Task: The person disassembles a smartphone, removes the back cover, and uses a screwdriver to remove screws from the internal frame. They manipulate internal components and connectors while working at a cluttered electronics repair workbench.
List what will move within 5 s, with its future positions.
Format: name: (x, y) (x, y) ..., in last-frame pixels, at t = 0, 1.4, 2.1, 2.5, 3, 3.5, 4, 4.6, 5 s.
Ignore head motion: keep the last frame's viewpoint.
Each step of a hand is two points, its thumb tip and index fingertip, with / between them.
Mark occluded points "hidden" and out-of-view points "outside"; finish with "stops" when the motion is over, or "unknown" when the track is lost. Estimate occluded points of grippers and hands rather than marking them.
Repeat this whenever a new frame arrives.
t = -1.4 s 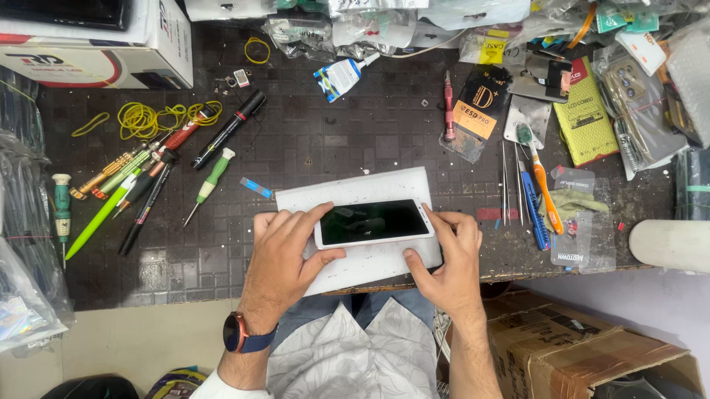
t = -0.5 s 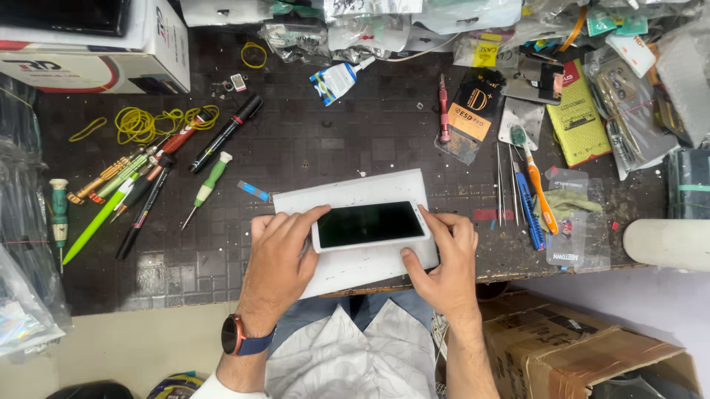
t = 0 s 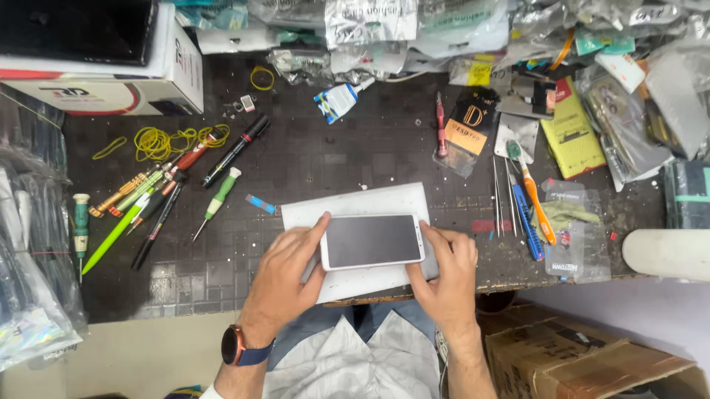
white and rose-gold smartphone: (373, 241) (377, 238) (377, 238) (377, 238) (377, 238) (377, 238) (393, 252) (371, 255) (376, 255)
left hand: (321, 265)/(327, 212) (322, 250)/(322, 221) (448, 393)/(435, 367) outside/(440, 357) (464, 370)/(432, 312) (413, 342)/(366, 280) (384, 293)/(332, 227) (387, 256)/(383, 208) (395, 260)/(384, 218)
right hand: (410, 259)/(424, 225) (406, 260)/(418, 234) (407, 259)/(417, 235) (411, 258)/(420, 233) (411, 263)/(423, 237) (403, 261)/(410, 237) (429, 276)/(442, 273) (389, 312)/(386, 306) (392, 309)/(390, 301)

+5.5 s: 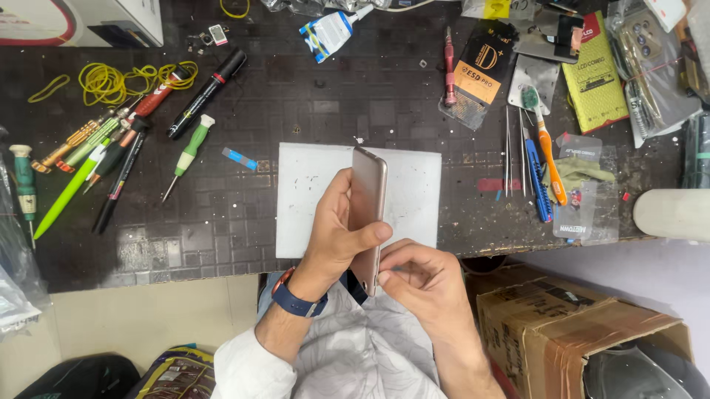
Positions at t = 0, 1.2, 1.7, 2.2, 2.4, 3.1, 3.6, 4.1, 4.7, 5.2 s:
white and rose-gold smartphone: (369, 218) (369, 216) (367, 216) (374, 218) (378, 220) (378, 225) (379, 229) (384, 236) (374, 184) (380, 203)
white foam pad: (358, 204) (358, 204) (358, 204) (358, 204) (358, 204) (358, 204) (357, 203) (355, 206) (335, 197) (339, 206)
left hand: (390, 227)/(377, 178) (384, 222)/(378, 174) (381, 222)/(378, 174) (375, 233)/(380, 173) (373, 225)/(383, 177) (376, 215)/(394, 192) (383, 215)/(404, 193) (311, 160)/(371, 162) (352, 161)/(350, 115) (380, 175)/(389, 118)
right hand: (384, 278)/(383, 271) (380, 268)/(382, 261) (377, 266)/(381, 260) (385, 243)/(388, 240) (391, 237)/(395, 236) (389, 239)/(395, 235) (413, 216)/(438, 177) (416, 228)/(431, 232) (374, 215)/(398, 217) (399, 195)/(403, 179)

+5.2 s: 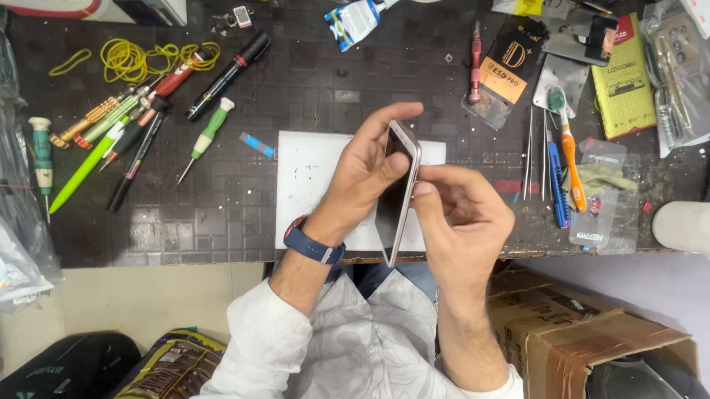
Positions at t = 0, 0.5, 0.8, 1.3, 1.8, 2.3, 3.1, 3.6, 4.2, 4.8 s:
white and rose-gold smartphone: (398, 193) (399, 193) (401, 195) (404, 197) (403, 193) (398, 191) (402, 193) (410, 198) (413, 198) (413, 203)
left hand: (407, 163)/(417, 107) (407, 174)/(418, 99) (409, 184)/(421, 103) (417, 191)/(426, 115) (410, 176)/(416, 119) (405, 168)/(407, 126) (411, 180)/(411, 134) (423, 195)/(417, 144) (433, 232)/(419, 149) (435, 240)/(420, 158)
right hand: (421, 185)/(427, 169) (420, 184)/(428, 171) (421, 193)/(431, 178) (428, 199)/(437, 180) (411, 223)/(428, 188) (401, 257)/(410, 214) (405, 264)/(412, 224) (427, 227)/(444, 197) (448, 201)/(461, 169) (456, 205)/(458, 188)

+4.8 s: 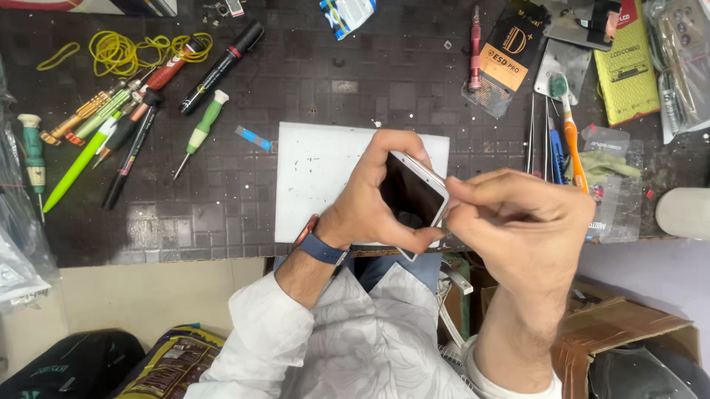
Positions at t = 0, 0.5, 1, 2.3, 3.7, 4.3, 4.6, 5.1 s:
white and rose-gold smartphone: (414, 201) (414, 205) (415, 198) (435, 208) (440, 227) (419, 214) (422, 193) (388, 183)
left hand: (436, 238)/(420, 154) (438, 239)/(418, 158) (443, 250)/(393, 127) (449, 227)/(462, 186) (452, 246)/(457, 208) (426, 225)/(421, 176) (352, 151)/(316, 97) (377, 138)/(368, 106)
right hand: (458, 202)/(460, 184) (454, 207)/(454, 198) (445, 185)/(430, 158) (472, 229)/(484, 220) (485, 232)/(494, 244) (412, 237)/(430, 195) (432, 224)/(432, 203) (393, 237)/(408, 195)

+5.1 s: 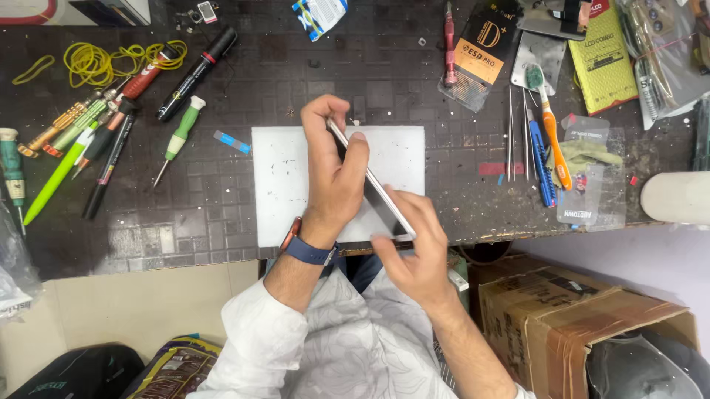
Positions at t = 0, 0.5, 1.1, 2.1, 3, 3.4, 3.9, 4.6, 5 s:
white and rose-gold smartphone: (371, 182) (360, 184) (363, 185) (361, 191) (361, 188) (360, 189) (362, 191) stops
left hand: (357, 138)/(346, 107) (337, 143)/(334, 121) (344, 145)/(338, 125) (353, 143)/(340, 135) (364, 145)/(340, 137) (364, 148)/(339, 139) (340, 148)/(347, 141) (336, 179)/(347, 144) (332, 183)/(341, 145)
right hand: (378, 235)/(390, 193) (406, 233)/(407, 221) (411, 241)/(406, 218) (407, 243)/(391, 203) (390, 225)/(384, 204) (382, 218)/(381, 212) (377, 208)/(377, 196) (362, 189)/(372, 189) (361, 184)/(370, 183)

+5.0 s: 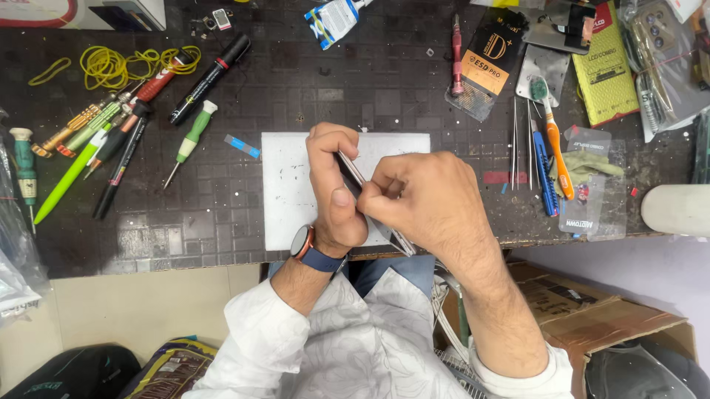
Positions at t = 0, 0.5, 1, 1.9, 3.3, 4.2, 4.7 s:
white and rose-gold smartphone: (373, 204) (378, 194) (407, 180) (422, 187) (429, 217) (436, 225) (442, 226)
white foam pad: (347, 191) (347, 191) (343, 207) (381, 208) (387, 205) stops
left hand: (343, 191)/(351, 153) (345, 178)/(347, 148) (326, 201)/(293, 170) (436, 229)/(403, 140) (422, 242)/(424, 173) (429, 226)/(435, 178) (433, 227)/(441, 183)
right hand: (370, 191)/(378, 191) (392, 186)/(379, 169) (442, 167)/(425, 150) (446, 217)/(451, 193) (470, 234)/(481, 240) (481, 252)/(482, 208) (485, 253)/(484, 229)

